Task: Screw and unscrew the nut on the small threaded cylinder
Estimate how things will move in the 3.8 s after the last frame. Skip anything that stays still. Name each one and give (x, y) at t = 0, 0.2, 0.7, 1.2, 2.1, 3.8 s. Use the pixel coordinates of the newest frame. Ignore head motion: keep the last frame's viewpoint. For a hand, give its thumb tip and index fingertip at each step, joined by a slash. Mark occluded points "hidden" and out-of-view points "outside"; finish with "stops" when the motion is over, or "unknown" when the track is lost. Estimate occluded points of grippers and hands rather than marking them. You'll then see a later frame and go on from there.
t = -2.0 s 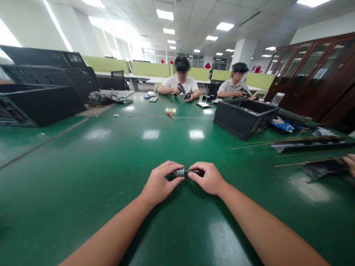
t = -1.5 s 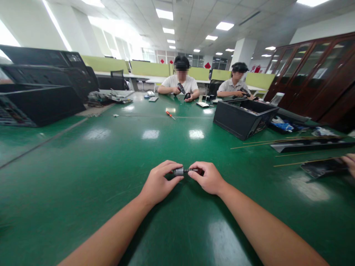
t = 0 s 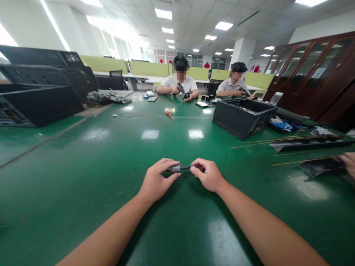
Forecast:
small metal cylinder with threaded shaft and nut: (177, 168) (178, 168) (177, 168) (176, 168) (176, 167) outside

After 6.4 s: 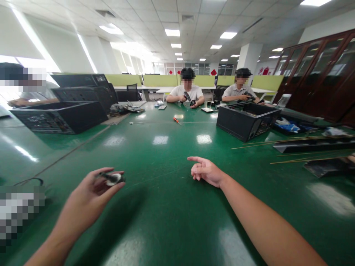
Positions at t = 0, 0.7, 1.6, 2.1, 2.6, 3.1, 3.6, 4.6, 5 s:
small metal cylinder with threaded shaft and nut: (113, 179) (183, 166) stops
left hand: (135, 178)/(127, 169) (185, 171)/(187, 163) (187, 172)/(187, 167) stops
right hand: (193, 171)/(188, 160) (193, 171)/(190, 162) (190, 172)/(188, 169) (190, 172)/(189, 170) (190, 171)/(189, 170) stops

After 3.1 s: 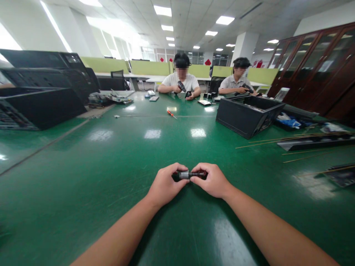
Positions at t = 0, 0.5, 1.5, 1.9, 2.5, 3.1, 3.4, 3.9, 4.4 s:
small metal cylinder with threaded shaft and nut: (185, 175) (185, 175) (185, 174) (185, 174) (184, 173) (183, 171) stops
left hand: (188, 179)/(188, 172) (188, 179)/(188, 172) (187, 178)/(187, 172) (186, 178)/(187, 172) (186, 176)/(186, 170) (186, 175)/(185, 168) (185, 174)/(184, 166) stops
right hand: (192, 179)/(192, 176) (192, 178)/(192, 177) (193, 178)/(193, 177) (194, 177)/(194, 176) (194, 175)/(194, 175) (196, 172)/(196, 173) (196, 172)/(196, 172) (197, 171)/(197, 171) (198, 170)/(198, 170)

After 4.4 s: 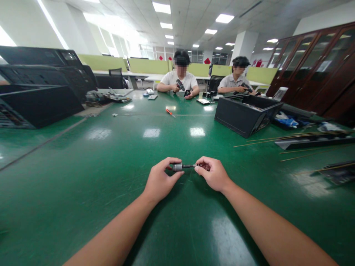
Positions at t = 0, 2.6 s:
small metal cylinder with threaded shaft and nut: (179, 167) outside
left hand: (182, 171)/(182, 162) (148, 208)/(142, 186)

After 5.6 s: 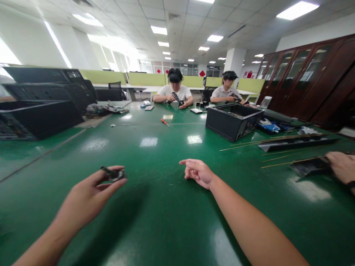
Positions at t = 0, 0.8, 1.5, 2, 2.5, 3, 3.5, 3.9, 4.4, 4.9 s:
small metal cylinder with threaded shaft and nut: (115, 175) (172, 173) (173, 173) (173, 174) (172, 173) (172, 172) (171, 171) (171, 170) stops
left hand: (138, 176)/(134, 166) (174, 177)/(177, 170) (176, 178)/(178, 172) (176, 179)/(178, 172) (175, 178)/(177, 171) (174, 177)/(177, 171) (174, 176)/(176, 169) (173, 175)/(175, 168) stops
right hand: (186, 163)/(181, 164) (181, 180)/(179, 171) (181, 178)/(179, 175) (181, 178)/(181, 176) (181, 178)/(182, 176) (182, 177)/(183, 176) (182, 176)/(184, 175) (183, 175)/(184, 174) (184, 173)/(186, 173) (185, 172)/(186, 172)

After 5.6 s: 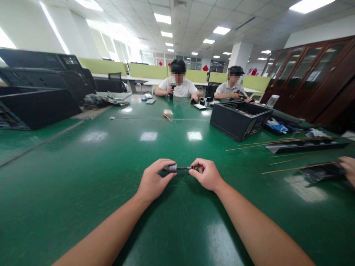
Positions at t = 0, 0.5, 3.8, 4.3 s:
small metal cylinder with threaded shaft and nut: (173, 168) (172, 167) hidden (149, 174)
right hand: (190, 171)/(192, 171) (191, 168)/(193, 168) (188, 174)/(181, 166) (190, 171)/(187, 159)

